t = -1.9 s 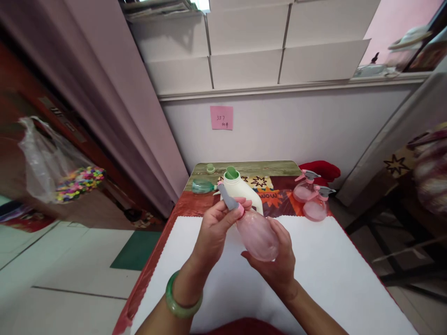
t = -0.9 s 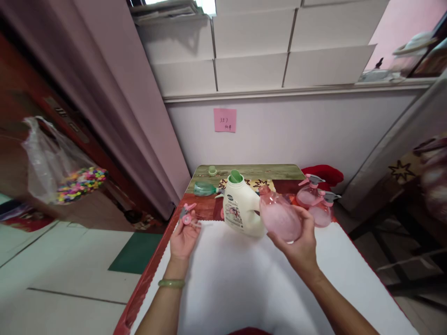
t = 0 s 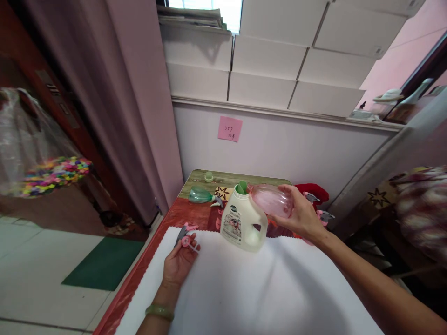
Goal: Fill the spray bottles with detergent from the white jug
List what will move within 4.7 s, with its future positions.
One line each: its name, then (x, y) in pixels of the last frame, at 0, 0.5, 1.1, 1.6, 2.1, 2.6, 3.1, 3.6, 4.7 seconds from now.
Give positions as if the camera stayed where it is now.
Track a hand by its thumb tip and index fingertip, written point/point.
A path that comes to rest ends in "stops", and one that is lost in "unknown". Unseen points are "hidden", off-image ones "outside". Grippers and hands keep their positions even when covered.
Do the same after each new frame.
translucent pink spray bottle: (271, 200) (270, 197) (269, 195) (268, 191) (266, 188) (263, 178) (256, 169) (255, 167) hidden
left hand: (183, 242)/(187, 234) (184, 242)/(188, 234) (184, 241)/(188, 235) (185, 241)/(188, 235) (185, 241)/(189, 235) (185, 241)/(189, 236) (185, 240)/(189, 235) (185, 240)/(189, 234) (184, 235)/(188, 224)
right hand: (272, 213)/(278, 189) (274, 210)/(275, 184) (272, 207)/(273, 182) (272, 204)/(272, 181) (271, 200)/(268, 176) (267, 191)/(264, 163) (258, 178)/(255, 155) (255, 176)/(251, 148) unknown

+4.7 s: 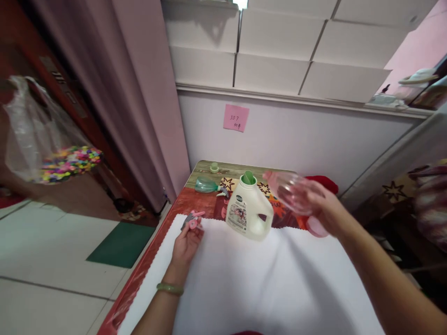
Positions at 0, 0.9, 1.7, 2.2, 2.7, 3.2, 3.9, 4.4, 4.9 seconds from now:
translucent pink spray bottle: hidden (281, 246) (267, 252) (272, 252) (271, 253) (272, 252) (266, 256) (267, 254) (271, 253)
grey and pink spray head: (191, 220) (198, 193) (226, 209) (230, 210) (234, 210) (236, 206) (236, 205) (235, 207) (232, 205)
left hand: (191, 221)/(194, 212) (198, 198)/(205, 199) (229, 212)/(236, 212) (240, 216)/(240, 210) (242, 217)/(245, 214) (246, 219)/(252, 216) (237, 223)/(243, 215) (239, 215)/(243, 217) (237, 213)/(242, 211)

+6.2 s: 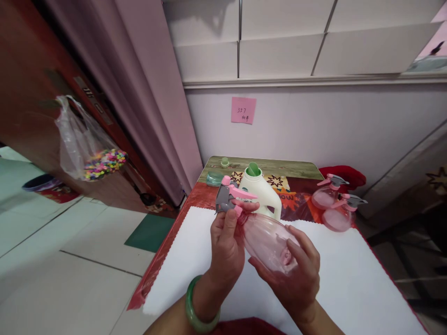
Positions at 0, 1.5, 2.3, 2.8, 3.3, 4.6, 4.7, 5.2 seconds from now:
translucent pink spray bottle: (267, 242) (259, 244) (253, 246) (253, 245) (244, 247) hidden hidden (211, 193)
left hand: (235, 208)/(247, 208) (233, 206)/(243, 209) (226, 204)/(241, 208) (225, 204)/(235, 206) (217, 206)/(226, 208) (208, 199)/(218, 186) (210, 200)/(218, 187) (208, 212)/(201, 200)
right hand: (254, 254)/(289, 239) (249, 263)/(275, 225) (263, 254)/(252, 234) (250, 263)/(257, 231) (247, 266)/(242, 240) (309, 255)/(302, 256) (317, 249)/(311, 249) (325, 212)/(356, 215)

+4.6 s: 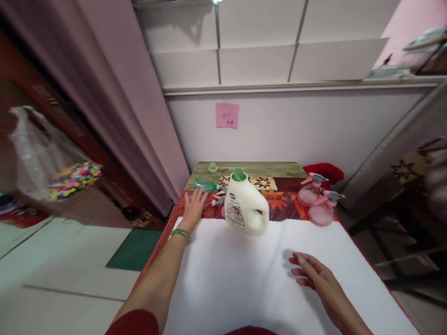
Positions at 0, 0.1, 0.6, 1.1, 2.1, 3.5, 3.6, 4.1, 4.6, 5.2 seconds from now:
translucent pink spray bottle: (321, 214) (321, 214) (324, 209) (321, 219) (267, 256) (273, 263) (275, 263) (291, 207) (266, 186) (261, 182)
grey and pink spray head: (332, 196) (332, 196) (334, 192) (346, 190) (247, 213) (209, 188) (188, 184) (186, 227) stops
left hand: (196, 208)/(205, 194) (198, 209)/(206, 194) (195, 223)/(187, 211) unknown
right hand: (298, 255)/(292, 255) (304, 247)/(299, 248) (310, 209)/(336, 209) (312, 226)/(322, 205) (254, 271)/(276, 223) (254, 279)/(285, 243) (259, 276)/(287, 242) (280, 219)/(300, 193) (266, 199)/(277, 171) (266, 195)/(273, 166)

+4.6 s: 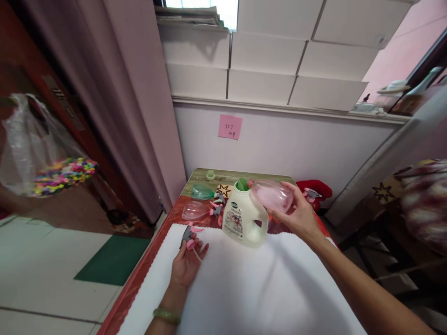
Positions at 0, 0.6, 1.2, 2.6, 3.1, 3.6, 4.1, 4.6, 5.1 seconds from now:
translucent pink spray bottle: (272, 196) (270, 192) (268, 189) (258, 168) (254, 166) (257, 168) (288, 219) (284, 259) (271, 265)
grey and pink spray head: (189, 236) (190, 236) (191, 235) (192, 234) (191, 235) (192, 235) (191, 238) (186, 209) (212, 212)
left hand: (187, 241)/(192, 235) (189, 241)/(192, 238) (189, 241)/(194, 238) (190, 241)/(193, 238) (190, 240)/(194, 238) (190, 240)/(194, 238) (189, 239)/(193, 236) (182, 214)/(190, 211) (210, 217)/(219, 216)
right hand: (270, 210)/(281, 184) (271, 206)/(278, 179) (271, 202)/(275, 173) (257, 177)/(255, 151) (251, 174)/(250, 149) (255, 175)/(256, 151) (300, 223)/(289, 211) (289, 276)/(292, 241) (277, 286)/(279, 245)

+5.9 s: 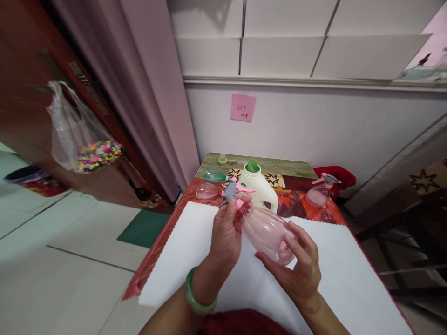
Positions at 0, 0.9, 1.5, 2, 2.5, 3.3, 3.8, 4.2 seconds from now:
right hand: (263, 248)/(289, 236) (261, 256)/(294, 231) (264, 263)/(283, 226) (256, 259)/(287, 221) (260, 250)/(282, 237) (259, 255)/(278, 243) (278, 234)/(261, 231) (276, 238)/(261, 226)

